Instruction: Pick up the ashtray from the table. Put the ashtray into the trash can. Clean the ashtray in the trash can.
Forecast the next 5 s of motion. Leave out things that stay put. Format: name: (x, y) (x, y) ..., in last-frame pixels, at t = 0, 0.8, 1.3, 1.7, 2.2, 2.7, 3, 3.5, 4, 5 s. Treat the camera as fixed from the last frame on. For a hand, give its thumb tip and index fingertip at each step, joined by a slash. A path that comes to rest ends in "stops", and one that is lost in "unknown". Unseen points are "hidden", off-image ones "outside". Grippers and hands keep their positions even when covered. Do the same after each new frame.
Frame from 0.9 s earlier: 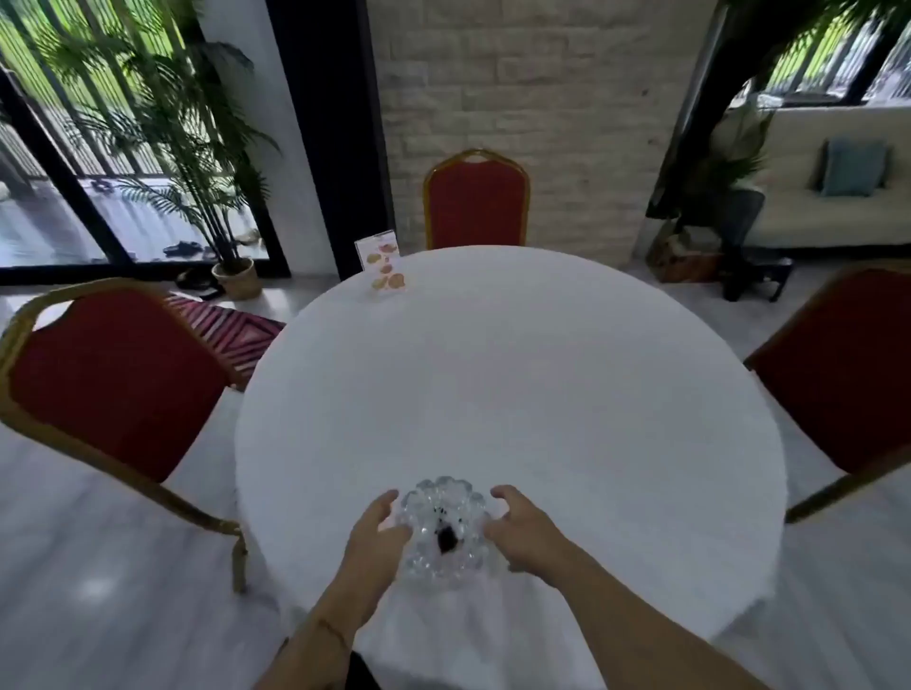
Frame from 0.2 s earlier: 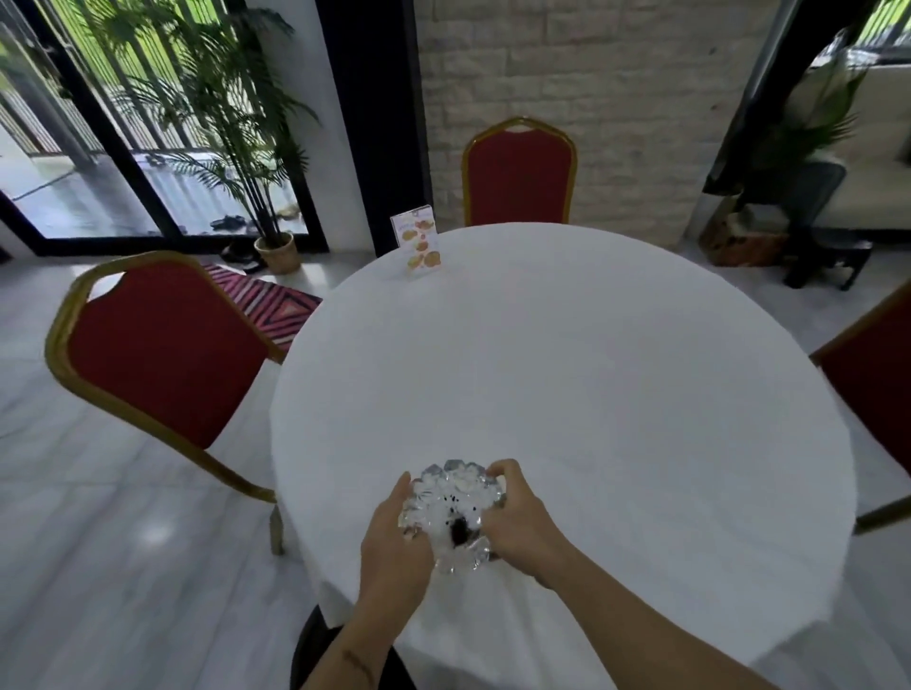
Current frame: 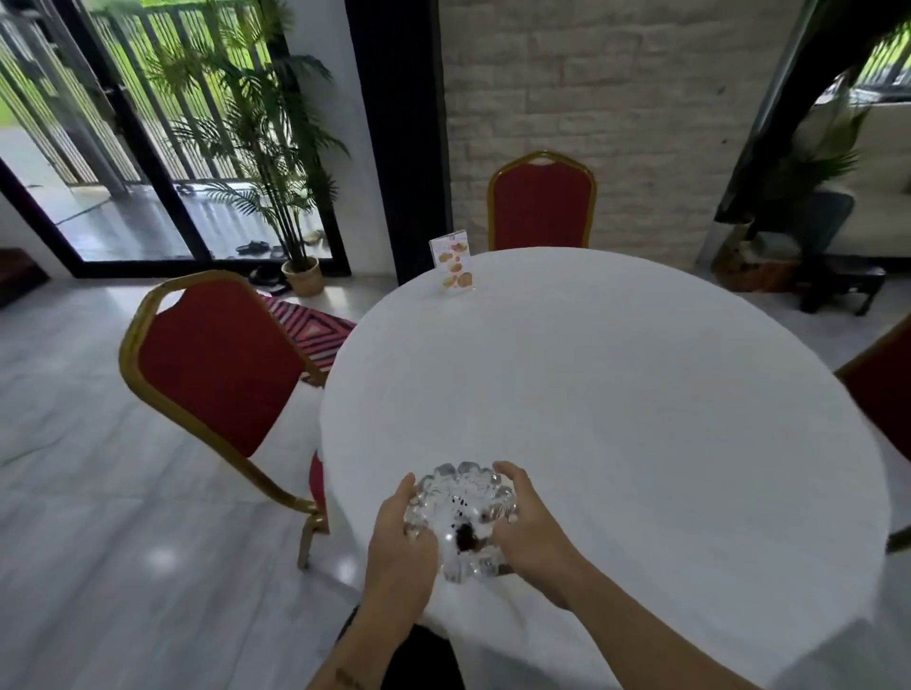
clear glass ashtray: (461, 519) outside outside outside (402, 680) outside (388, 680) (380, 682) (386, 684) (402, 686)
left hand: (421, 535)/(414, 475) outside/(274, 632) (328, 674)/(338, 651) (341, 686)/(342, 650) outside/(345, 647) outside/(346, 648) outside/(343, 649) outside/(362, 658) (360, 687)/(367, 664) (356, 689)/(361, 654)
right hand: (504, 530)/(486, 469) outside/(336, 625) outside/(392, 659) outside/(413, 656) outside/(415, 649) outside/(382, 680) (413, 685)/(392, 667) (402, 682)/(384, 672) (401, 689)/(395, 653) outside/(408, 658)

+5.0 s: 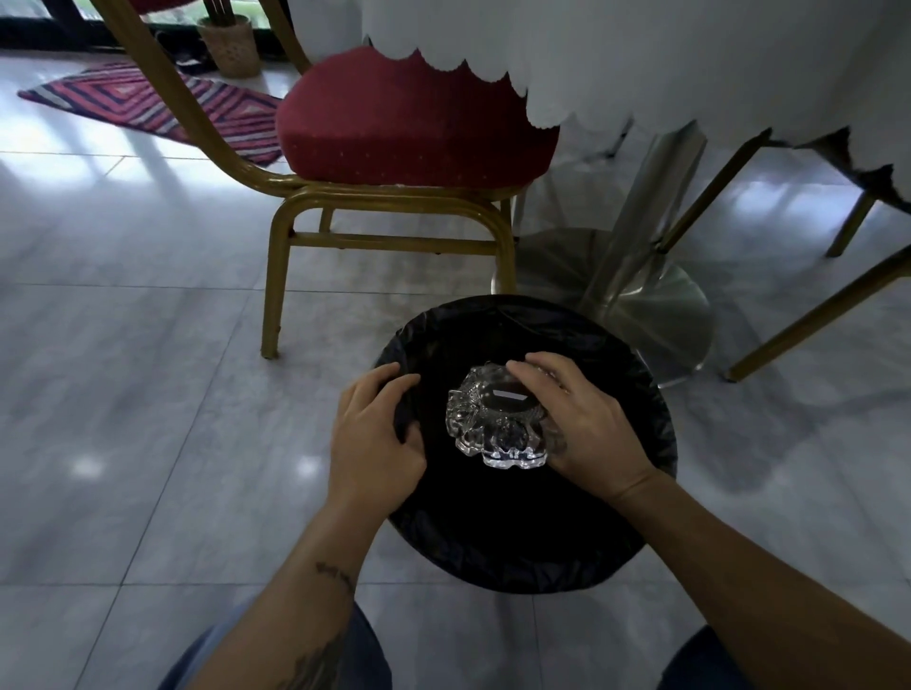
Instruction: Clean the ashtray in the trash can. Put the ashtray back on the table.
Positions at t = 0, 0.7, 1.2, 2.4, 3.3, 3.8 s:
clear glass ashtray: (501, 415) (507, 407) (518, 390) hidden outside outside
left hand: (411, 429)/(414, 374) (411, 427)/(414, 374) (427, 400)/(433, 361) unknown
right hand: (531, 424)/(513, 364) (534, 414)/(522, 369) (543, 411)/(529, 388) unknown

